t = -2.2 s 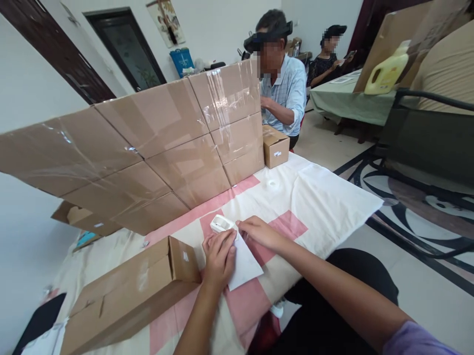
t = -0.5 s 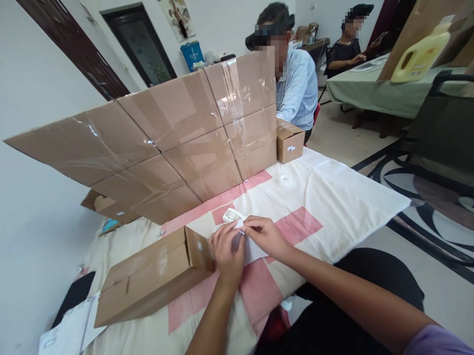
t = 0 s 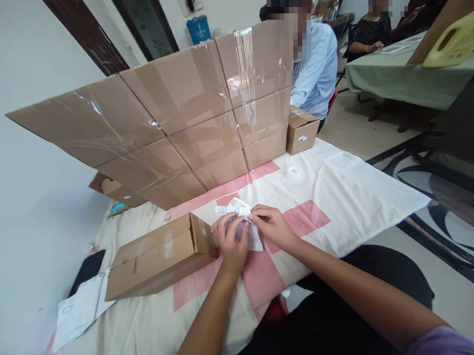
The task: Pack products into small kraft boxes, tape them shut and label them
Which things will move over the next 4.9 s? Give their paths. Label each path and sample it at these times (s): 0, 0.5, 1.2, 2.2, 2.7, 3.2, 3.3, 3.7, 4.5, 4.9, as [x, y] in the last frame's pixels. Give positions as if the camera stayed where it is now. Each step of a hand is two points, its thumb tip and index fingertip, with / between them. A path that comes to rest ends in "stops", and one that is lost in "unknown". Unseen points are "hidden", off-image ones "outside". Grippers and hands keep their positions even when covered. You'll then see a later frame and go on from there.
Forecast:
closed small kraft box: [161, 256] [161, 256] [161, 256] [161, 256] [161, 256] [161, 256] [161, 256] [180, 270] [185, 264] [186, 264]
white label sheet: [247, 229] [247, 229] [241, 222] [254, 189] [250, 188] stops
small white label sticker: hidden hidden [250, 215] [245, 222] [236, 218] [247, 220] [238, 229] [223, 264] stops
left hand: [244, 222]/[244, 217] [242, 223]/[245, 221] [246, 223]/[247, 222] [246, 224]/[245, 224] [231, 221]/[228, 217] [207, 260]/[204, 250] [172, 242]/[165, 230] [188, 252]/[190, 236] [193, 247]/[194, 233] [193, 247]/[195, 234]
right hand: [246, 216]/[248, 224] [246, 215]/[251, 222] [246, 217]/[255, 226] [267, 183]/[270, 185] [244, 221]/[244, 218] [246, 219]/[244, 222] [241, 231]/[239, 234] [225, 264]/[226, 262] [223, 265]/[224, 263] [222, 266]/[225, 262]

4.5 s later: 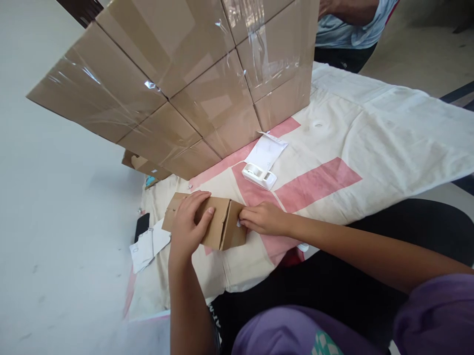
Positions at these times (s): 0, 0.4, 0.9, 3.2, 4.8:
small kraft box with notched flaps: [144, 166] [144, 166] [144, 166] [144, 166] [168, 214]
blue and yellow printed pouch: [150, 181] [150, 181] [150, 181] [150, 181] [194, 242]
left hand: [211, 207]/[211, 196] [211, 207]/[211, 196] [210, 206]/[211, 196] [164, 214]/[165, 210] [193, 267]/[156, 250]
right hand: [241, 223]/[242, 221] [241, 224]/[243, 221] [246, 213]/[253, 215] [266, 99]/[269, 88] [185, 217]/[189, 221]

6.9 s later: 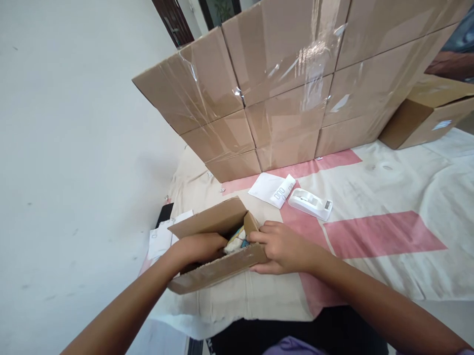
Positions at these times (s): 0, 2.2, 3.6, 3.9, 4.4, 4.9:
small kraft box with notched flaps: [218, 248] [244, 221] [238, 226] [241, 223] [244, 224] [238, 221]
right hand: [251, 271]/[265, 256] [264, 233]/[258, 216] [267, 221]/[267, 187] [270, 218]/[267, 188] [272, 218]/[260, 194] [271, 214]/[266, 194]

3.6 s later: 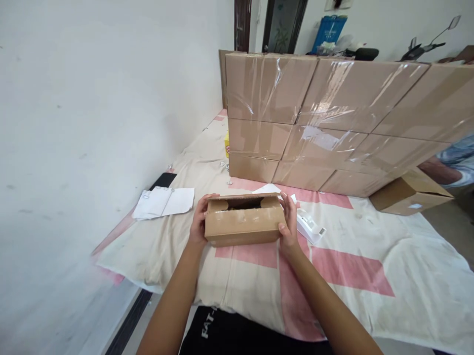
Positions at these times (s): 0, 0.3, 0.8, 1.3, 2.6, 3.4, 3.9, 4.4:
small kraft box with notched flaps: [244, 219] [249, 217] [251, 220] [251, 215] [240, 210] stops
white tape dispenser: [310, 226] [310, 226] [310, 226] [310, 226] [316, 231] [313, 235] stops
left hand: [209, 211]/[211, 197] [210, 206]/[217, 206] [219, 211]/[226, 207] [278, 233]/[273, 213] [318, 239]/[321, 219] [310, 239]/[314, 215] stops
right hand: [280, 223]/[288, 196] [283, 221]/[287, 196] [282, 223]/[280, 199] [282, 219]/[284, 201] [324, 221]/[318, 226] [314, 223]/[313, 232] [313, 225]/[317, 234] [317, 237]/[324, 254]

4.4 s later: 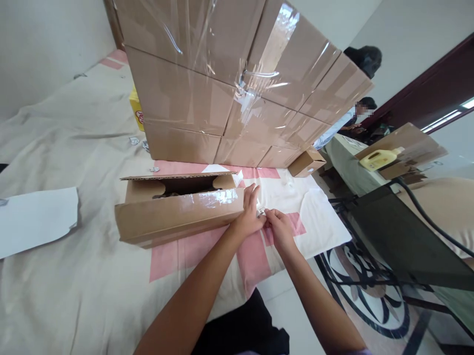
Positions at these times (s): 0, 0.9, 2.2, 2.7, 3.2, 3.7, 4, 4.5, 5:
white tape dispenser: [258, 209] [258, 208] [259, 207] [259, 207] [258, 206] [258, 207] [257, 209] [259, 208] [254, 200]
left hand: [259, 214]/[260, 187] [259, 215]/[263, 190] [260, 213]/[261, 190] [260, 212]/[261, 190] [259, 213]/[261, 190] [260, 214]/[265, 196] [266, 213]/[266, 208] [267, 212]/[266, 213] [268, 213]/[268, 215]
right hand: [265, 210]/[271, 223] [264, 211]/[270, 225] [266, 211]/[270, 223] [265, 212]/[268, 224] [261, 215]/[268, 225] [274, 216]/[268, 217] [274, 216]/[269, 217] [271, 216]/[266, 218] [276, 214]/[274, 214]

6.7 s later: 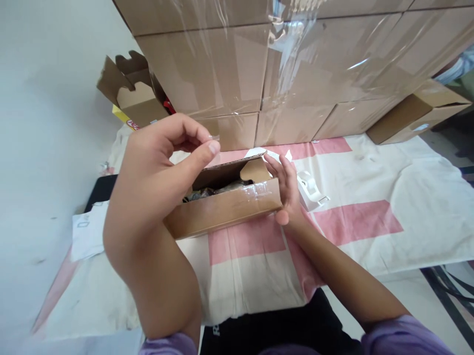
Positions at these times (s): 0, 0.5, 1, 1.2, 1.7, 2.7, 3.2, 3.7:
strip of clear tape: [215, 139] [212, 142] [229, 165] [230, 175] [267, 186] [264, 180] [262, 180] [266, 183]
left hand: [216, 148]/[213, 152] [219, 146]/[214, 154] [231, 165]/[225, 177] [235, 170]/[228, 182] [271, 176]/[268, 191] [268, 173]/[267, 183] [272, 169]/[265, 177] [272, 175]/[267, 183]
right hand: [284, 231]/[280, 156] [289, 214]/[276, 157] [268, 199]/[268, 161] [270, 196]/[260, 179] [271, 195]/[259, 184] [276, 195]/[271, 180] [275, 197]/[262, 175] [274, 194]/[269, 165]

